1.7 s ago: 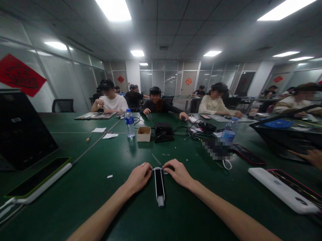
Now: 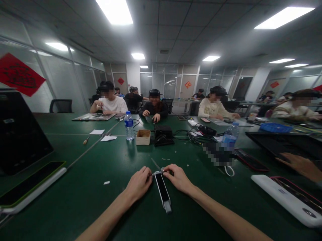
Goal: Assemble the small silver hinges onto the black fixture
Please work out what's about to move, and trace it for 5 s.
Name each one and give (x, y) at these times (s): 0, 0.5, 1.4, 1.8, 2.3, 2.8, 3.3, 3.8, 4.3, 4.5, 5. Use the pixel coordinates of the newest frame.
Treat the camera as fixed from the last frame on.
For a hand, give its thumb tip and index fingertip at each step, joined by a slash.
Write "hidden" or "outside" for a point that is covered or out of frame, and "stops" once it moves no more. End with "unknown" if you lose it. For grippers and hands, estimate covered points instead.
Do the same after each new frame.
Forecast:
left hand: (150, 177)/(152, 178) (151, 176)/(152, 176) (153, 176)/(154, 176) (151, 175)/(154, 175) (157, 181)/(159, 182) (156, 182)/(159, 179) (150, 177)/(152, 176) stops
right hand: (164, 174)/(163, 172) (175, 166)/(173, 164) (174, 168)/(172, 170) (179, 168)/(175, 170) (163, 180)/(159, 184) (161, 181)/(158, 181) (169, 172)/(166, 172) (167, 174)/(165, 174) (168, 174)/(166, 173) (181, 165)/(179, 161) (173, 170)/(172, 171)

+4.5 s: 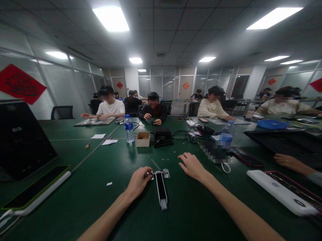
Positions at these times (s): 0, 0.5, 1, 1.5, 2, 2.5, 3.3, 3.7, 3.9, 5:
right hand: (180, 164)/(178, 160) (172, 170)/(171, 170) (166, 173)/(165, 173) (166, 170)/(164, 174) (167, 168)/(165, 171) (167, 168)/(166, 173) (205, 151)/(209, 147) (222, 148)/(222, 147) (222, 151)/(220, 149) (221, 151)/(218, 149)

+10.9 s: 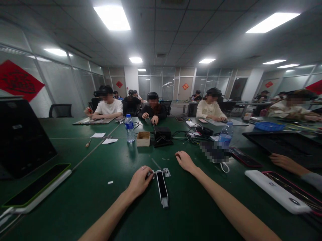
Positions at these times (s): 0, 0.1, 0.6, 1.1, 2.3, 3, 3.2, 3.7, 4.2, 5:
right hand: (177, 156)/(175, 156) (177, 157)/(175, 157) (176, 158)/(175, 158) (177, 157)/(174, 158) (158, 175)/(156, 174) (162, 175)/(162, 172) (168, 172)/(167, 171) stops

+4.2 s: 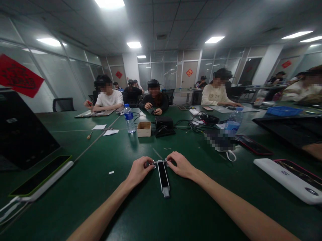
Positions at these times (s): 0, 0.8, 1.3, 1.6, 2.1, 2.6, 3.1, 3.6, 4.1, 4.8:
right hand: (168, 162)/(167, 162) (168, 161)/(166, 161) (167, 162)/(165, 161) (171, 155)/(169, 154) (184, 135)/(185, 133) (185, 135)/(186, 135) (185, 135)/(186, 136) (185, 138)/(183, 138) (177, 150)/(173, 152) (174, 154)/(171, 154)

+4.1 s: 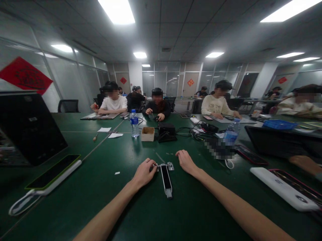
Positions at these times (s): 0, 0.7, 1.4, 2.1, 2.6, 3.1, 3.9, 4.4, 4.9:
black fixture with silver frame and hinges: (166, 179) (166, 179) (166, 179) (167, 181) (167, 181) (166, 180) (190, 148) (191, 145) (191, 145)
right hand: (179, 155)/(176, 157) (177, 159)/(174, 159) (190, 143)/(188, 141) (169, 167)/(168, 167) (170, 166)/(168, 165) (169, 166)/(169, 164) (190, 148)/(189, 142) (191, 145)/(186, 140) (190, 145)/(186, 140)

